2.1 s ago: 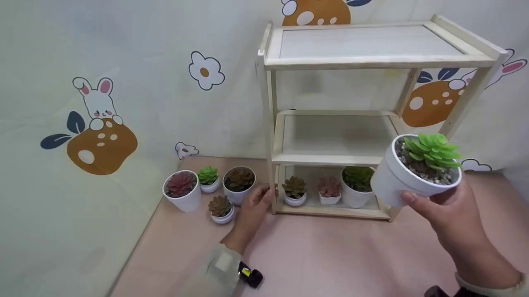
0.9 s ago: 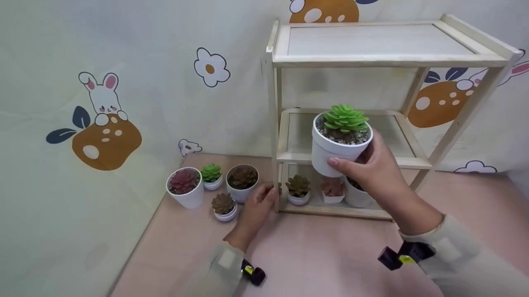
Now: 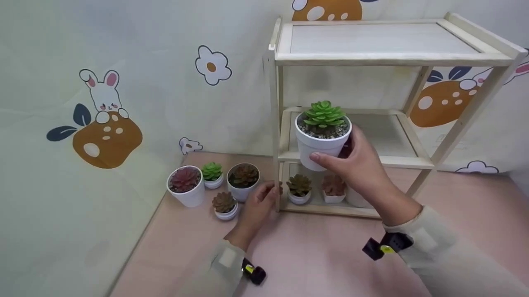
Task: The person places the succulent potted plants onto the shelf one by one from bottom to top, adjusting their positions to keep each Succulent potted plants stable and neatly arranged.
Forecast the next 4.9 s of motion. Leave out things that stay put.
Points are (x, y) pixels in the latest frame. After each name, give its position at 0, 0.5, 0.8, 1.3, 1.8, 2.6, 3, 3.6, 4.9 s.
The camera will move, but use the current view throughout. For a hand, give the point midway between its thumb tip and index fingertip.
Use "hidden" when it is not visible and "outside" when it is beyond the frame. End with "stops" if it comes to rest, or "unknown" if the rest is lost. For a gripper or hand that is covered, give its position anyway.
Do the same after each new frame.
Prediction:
green succulent in tall white pot: (322, 137) (319, 132) (317, 131) (315, 125) (312, 122) stops
right hand: (321, 139) (319, 138) (317, 136) (320, 136) (321, 137) (322, 138) (322, 139) (333, 145) (436, 181)

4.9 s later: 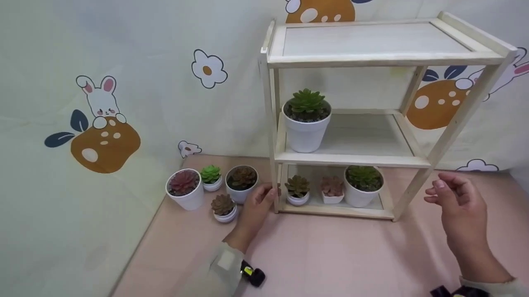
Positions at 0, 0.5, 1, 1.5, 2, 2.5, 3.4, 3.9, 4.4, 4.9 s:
left hand: (273, 191) (274, 191) (273, 191) (272, 187) (265, 180) (232, 184) (218, 206) (222, 211) stops
right hand: (434, 181) (415, 190) (402, 199) stops

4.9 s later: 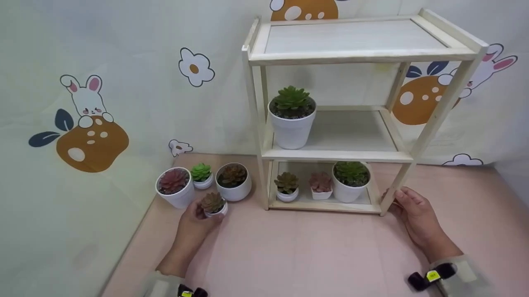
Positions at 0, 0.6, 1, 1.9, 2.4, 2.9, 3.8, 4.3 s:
brown succulent in small white pot: (214, 205) (216, 204) (223, 202) (246, 192) (274, 184) (294, 173) (323, 155) (333, 151)
left hand: (213, 208) (215, 207) (221, 206) (242, 197) (268, 189) (288, 177) (317, 160) (326, 157)

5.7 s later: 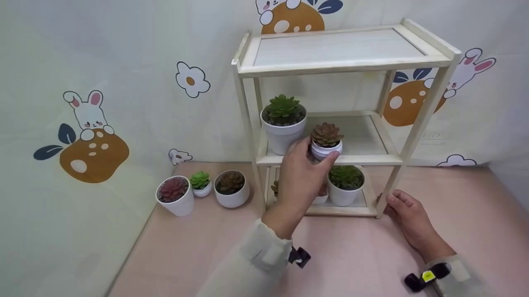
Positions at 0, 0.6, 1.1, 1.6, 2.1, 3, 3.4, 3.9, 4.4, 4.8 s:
left hand: (324, 148) (321, 146) (320, 148) (320, 150) (317, 153) (305, 168) (282, 172) (259, 174) (237, 176) (231, 180)

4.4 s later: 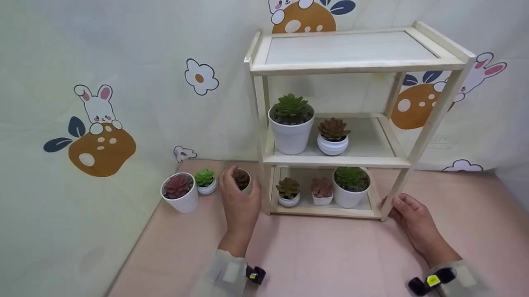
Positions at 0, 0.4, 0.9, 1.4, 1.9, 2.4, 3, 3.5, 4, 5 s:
brown succulent in wide round white pot: (239, 182) (237, 184) (235, 184) (235, 184) (235, 184) (235, 183) (236, 181) (233, 175) (235, 169) (236, 168)
left hand: (243, 174) (237, 178) (232, 184) (234, 186) (233, 190) (232, 188) (233, 187) (229, 180) (231, 173) (230, 171)

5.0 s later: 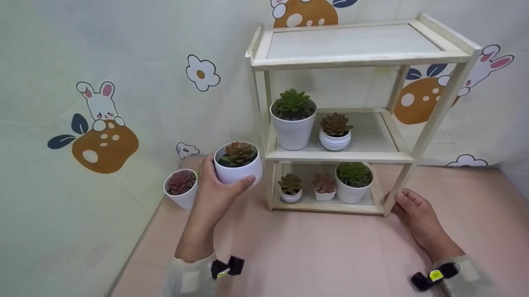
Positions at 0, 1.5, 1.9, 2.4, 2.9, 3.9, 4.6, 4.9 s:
brown succulent in wide round white pot: (238, 163) (277, 174) (288, 174) (317, 172) (346, 167) (376, 156) (379, 148) (378, 145)
left hand: (232, 167) (271, 177) (283, 177) (312, 175) (340, 169) (367, 159) (369, 153) (368, 152)

